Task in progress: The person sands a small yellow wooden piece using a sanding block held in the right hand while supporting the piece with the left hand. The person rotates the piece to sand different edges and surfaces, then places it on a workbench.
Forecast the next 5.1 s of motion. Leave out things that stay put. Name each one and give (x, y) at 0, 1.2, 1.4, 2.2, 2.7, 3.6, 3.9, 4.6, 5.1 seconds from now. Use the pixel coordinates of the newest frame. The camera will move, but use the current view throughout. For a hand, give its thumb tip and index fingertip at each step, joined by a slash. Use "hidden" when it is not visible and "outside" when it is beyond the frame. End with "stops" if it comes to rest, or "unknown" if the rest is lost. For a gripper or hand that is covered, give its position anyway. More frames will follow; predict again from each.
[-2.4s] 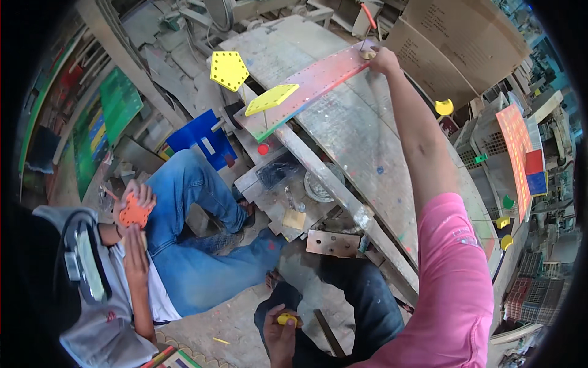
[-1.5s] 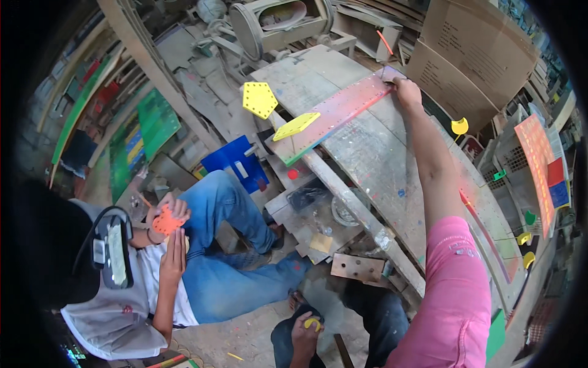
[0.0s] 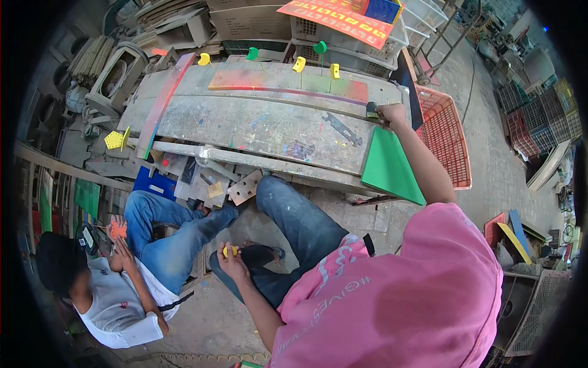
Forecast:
small yellow wooden piece: (231, 250) (252, 256) (254, 264) (259, 256) (266, 250) (248, 239) (247, 242) (255, 238) (264, 234)
thin yellow stick: hidden (298, 256) (305, 268) (294, 258) (279, 241) (263, 224) (265, 228) (275, 229) (286, 232)
flat metal wrench: (342, 129) (342, 129) (342, 129) (342, 129) (334, 125) (302, 185) (334, 216) (317, 204) (377, 183)
left hand: (228, 245)/(223, 242) (271, 260)/(242, 246) (274, 266)/(244, 256) (272, 259)/(254, 248) (267, 246)/(266, 241) (252, 230)/(250, 227) (251, 232)/(250, 229) (259, 228)/(261, 226) (272, 221)/(277, 223)
right hand: (376, 108)/(380, 111) (324, 254)/(312, 242) (318, 266)/(308, 260) (286, 262)/(276, 262) (323, 138)/(332, 127) (315, 216)/(303, 180) (314, 232)/(305, 211) (309, 193)/(329, 193) (309, 195)/(339, 196)

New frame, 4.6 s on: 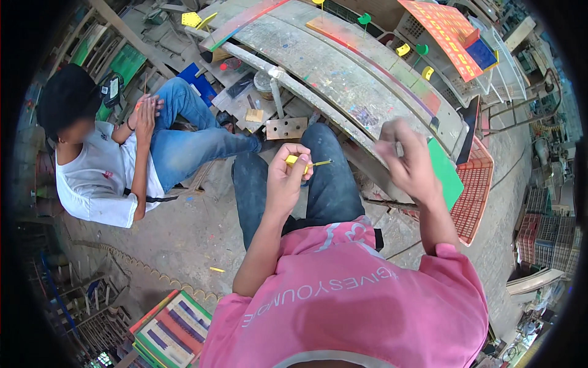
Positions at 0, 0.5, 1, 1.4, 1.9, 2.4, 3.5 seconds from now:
small yellow wooden piece: (296, 162) (305, 164) (304, 163) (302, 164) (303, 165) (307, 164) (328, 162)
thin yellow stick: (321, 164) (326, 173) (324, 171) (320, 173) (322, 173) hidden (359, 174)
flat metal wrench: (397, 147) (448, 159) (447, 150) (364, 169) (359, 168) (406, 107) (407, 115)
left hand: (306, 155)/(308, 154) (321, 156)/(322, 160) (321, 153)/(323, 158) (319, 153)/(322, 158) (318, 150)/(322, 155) (299, 141)/(320, 150) (334, 151)/(342, 148)
right hand: (392, 136)/(404, 148) (383, 142)/(406, 158) (378, 144)/(398, 158) (376, 144)/(393, 160) (376, 146)/(398, 165) (393, 116)/(410, 126) (381, 202)/(388, 187)

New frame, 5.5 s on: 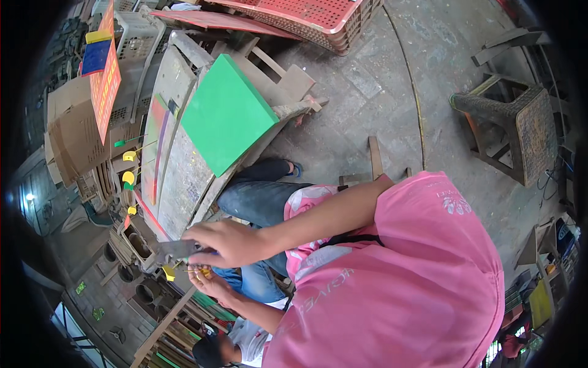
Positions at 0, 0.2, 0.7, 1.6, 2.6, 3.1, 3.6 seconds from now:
small yellow wooden piece: (206, 271) hidden hidden hidden (210, 263) (190, 262) (183, 281)
thin yellow stick: hidden hidden hidden hidden hidden (186, 248) (173, 288)
flat metal wrench: (184, 248) (196, 260) (194, 280) (198, 256) (203, 261) (176, 183) (144, 287)
left hand: (194, 271)/(189, 266) (196, 265)/(189, 255) (191, 261)/(181, 251) (202, 255)/(192, 251) (207, 253)/(201, 249) (194, 258)/(179, 254) (186, 278)/(174, 276)
right hand: (203, 263)/(195, 243) (209, 270)/(198, 250) (204, 273)/(206, 258) (208, 274)/(210, 252) (201, 261)/(209, 246) (180, 182)/(169, 167) (168, 302)/(162, 300)

